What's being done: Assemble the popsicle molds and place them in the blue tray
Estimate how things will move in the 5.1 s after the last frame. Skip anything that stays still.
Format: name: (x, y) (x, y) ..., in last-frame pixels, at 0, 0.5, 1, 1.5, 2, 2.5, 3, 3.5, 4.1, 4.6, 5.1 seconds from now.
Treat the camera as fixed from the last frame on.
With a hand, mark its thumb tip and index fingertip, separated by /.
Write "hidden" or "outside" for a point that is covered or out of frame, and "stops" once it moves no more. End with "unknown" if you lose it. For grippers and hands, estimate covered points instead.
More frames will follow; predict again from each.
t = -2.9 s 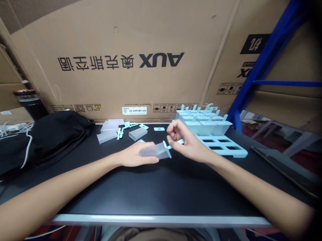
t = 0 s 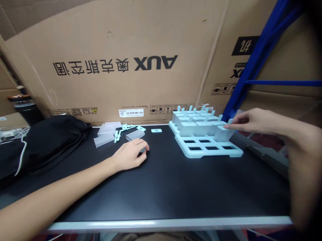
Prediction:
translucent mold cup: (135, 136) (135, 136) (135, 136) (139, 133) (152, 132) (159, 137) (155, 150) (155, 151) (157, 150) (165, 130) (165, 128)
blue slotted lid: hidden (149, 147) (153, 153) (150, 163) (150, 165) (153, 164) (152, 161) (153, 163) (154, 161) (158, 140) (157, 136)
blue popsicle stick: (116, 136) (116, 136) (116, 136) (116, 136) (116, 136) (116, 136) (116, 136) (116, 136) (130, 138) (143, 140) (150, 141)
left hand: (144, 153)/(148, 152) (143, 153)/(149, 153) (149, 157)/(153, 155) (139, 142)/(136, 136) (149, 163)/(154, 158) (149, 168)/(152, 159) (151, 168)/(147, 153) (152, 167)/(150, 155) (123, 137)/(120, 138) (138, 145)/(135, 143) (144, 147)/(138, 145)

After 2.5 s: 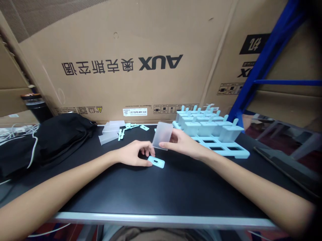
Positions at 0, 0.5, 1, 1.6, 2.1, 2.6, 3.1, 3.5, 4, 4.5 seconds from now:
translucent mold cup: (163, 136) (159, 149) (158, 149) (160, 149) (168, 129) (169, 127) (160, 137) (161, 146) (168, 138) (204, 134)
blue slotted lid: (156, 162) (155, 159) (156, 161) (157, 159) (161, 139) (161, 135) (149, 140) (151, 144) (167, 127) (207, 125)
blue popsicle stick: (120, 135) (120, 135) (120, 135) (134, 136) (147, 138) (153, 139) (145, 141) (144, 141) (164, 120) (210, 119)
left hand: (152, 166)/(155, 157) (154, 166)/(150, 151) (155, 165)/(154, 153) (127, 135)/(124, 137) (141, 144)/(138, 141) (148, 145)/(142, 143) (148, 141)/(141, 138) (149, 141)/(142, 136) (152, 152)/(153, 138) (153, 157)/(156, 150)
right hand: (160, 145)/(158, 137) (159, 161)/(156, 154) (160, 162)/(160, 157) (161, 162)/(167, 157) (162, 138)/(166, 131) (163, 134)/(171, 125) (159, 144)/(160, 136) (157, 153)/(154, 136) (165, 142)/(163, 127) (210, 115)/(216, 118)

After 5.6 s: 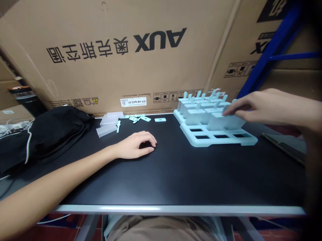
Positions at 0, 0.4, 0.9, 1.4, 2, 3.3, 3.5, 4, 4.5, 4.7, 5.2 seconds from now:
translucent mold cup: (106, 130) (106, 130) (124, 136) (144, 144) (144, 143) (153, 135) (153, 134) (145, 140) (139, 141) (141, 141) (154, 135)
blue slotted lid: (160, 120) (160, 120) (160, 120) (160, 120) (159, 118) (125, 157) (144, 147) (148, 150) (149, 151) (150, 150) (156, 144)
blue popsicle stick: (118, 126) (118, 126) (118, 126) (118, 126) (118, 126) (118, 126) (118, 126) (118, 126) (118, 126) (118, 126) (126, 126)
left hand: (154, 149)/(155, 149) (144, 137)/(142, 137) (121, 125)/(114, 126) (148, 137)/(147, 139) (147, 135)/(142, 140) (122, 164)/(131, 153) (140, 155)/(141, 145) (145, 155)/(144, 143) (146, 153)/(142, 144) (146, 153)/(143, 144) (127, 129)/(131, 126)
right hand: (241, 114)/(226, 118) (241, 118)/(226, 117) (223, 96)/(227, 97) (153, 135)/(157, 121) (151, 128)/(156, 121) (155, 128)/(150, 122) (154, 129)/(150, 122) (149, 135)/(142, 128) (143, 137)/(134, 128) (146, 143)/(133, 126) (159, 141)/(147, 126)

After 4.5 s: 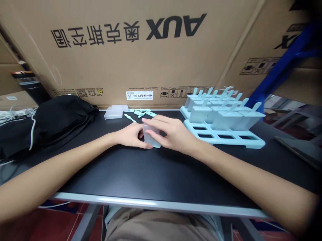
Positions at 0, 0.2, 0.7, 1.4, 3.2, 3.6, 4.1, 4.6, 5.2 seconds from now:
translucent mold cup: (151, 135) (152, 134) (164, 130) (173, 109) hidden (210, 119) (210, 119) (210, 120) (209, 121)
blue slotted lid: (155, 146) (155, 146) (163, 140) (161, 122) hidden (211, 109) (211, 109) (211, 111) (210, 113)
blue popsicle stick: (130, 118) (130, 118) (132, 119) (154, 131) hidden (215, 101) (216, 102) (216, 104) (216, 106)
left hand: (151, 148)/(148, 139) (152, 148)/(149, 139) (132, 123)/(137, 120) (155, 133)/(152, 132) (154, 140)/(154, 142) stops
right hand: (151, 131)/(142, 121) (153, 138)/(141, 119) (166, 136)/(154, 121) (167, 119)/(167, 94) unknown

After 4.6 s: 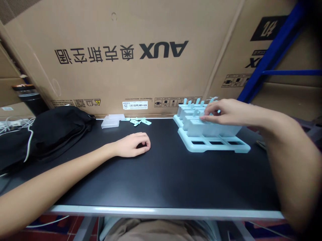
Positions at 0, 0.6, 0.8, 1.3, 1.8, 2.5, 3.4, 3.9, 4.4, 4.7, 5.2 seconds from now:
translucent mold cup: (110, 124) (110, 124) (110, 124) (117, 124) (123, 125) (127, 123) (137, 127) (139, 125) (140, 134) (139, 136) (139, 140)
blue slotted lid: hidden hidden hidden hidden hidden (146, 136) (149, 126) (151, 126) (148, 134) (146, 130) (144, 130)
translucent mold cup: (117, 117) (117, 117) (117, 117) (120, 117) (130, 118) stops
left hand: (148, 148)/(148, 151) (148, 148)/(148, 151) (142, 140)/(141, 140) (120, 125)/(117, 121) (129, 129)/(126, 125) (133, 125)/(132, 123) (137, 118)/(139, 122) (140, 126)/(137, 122) (147, 144)/(147, 129) (147, 144)/(150, 128) (145, 135)/(148, 129)

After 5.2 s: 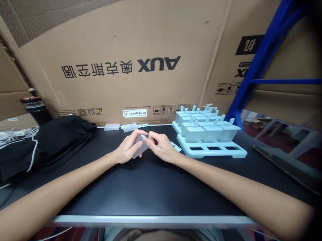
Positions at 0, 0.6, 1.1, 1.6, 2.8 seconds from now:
translucent mold cup: (139, 147) (139, 147) (138, 145) (138, 148) (149, 148)
left hand: (144, 143)/(148, 136) (142, 138)/(146, 136) (140, 136)/(145, 130) (141, 138)/(144, 139) (150, 148)/(142, 140)
right hand: (144, 139)/(154, 145) (145, 145)/(153, 148) (144, 141)/(152, 146) (145, 146)/(152, 148) (160, 124)/(163, 123)

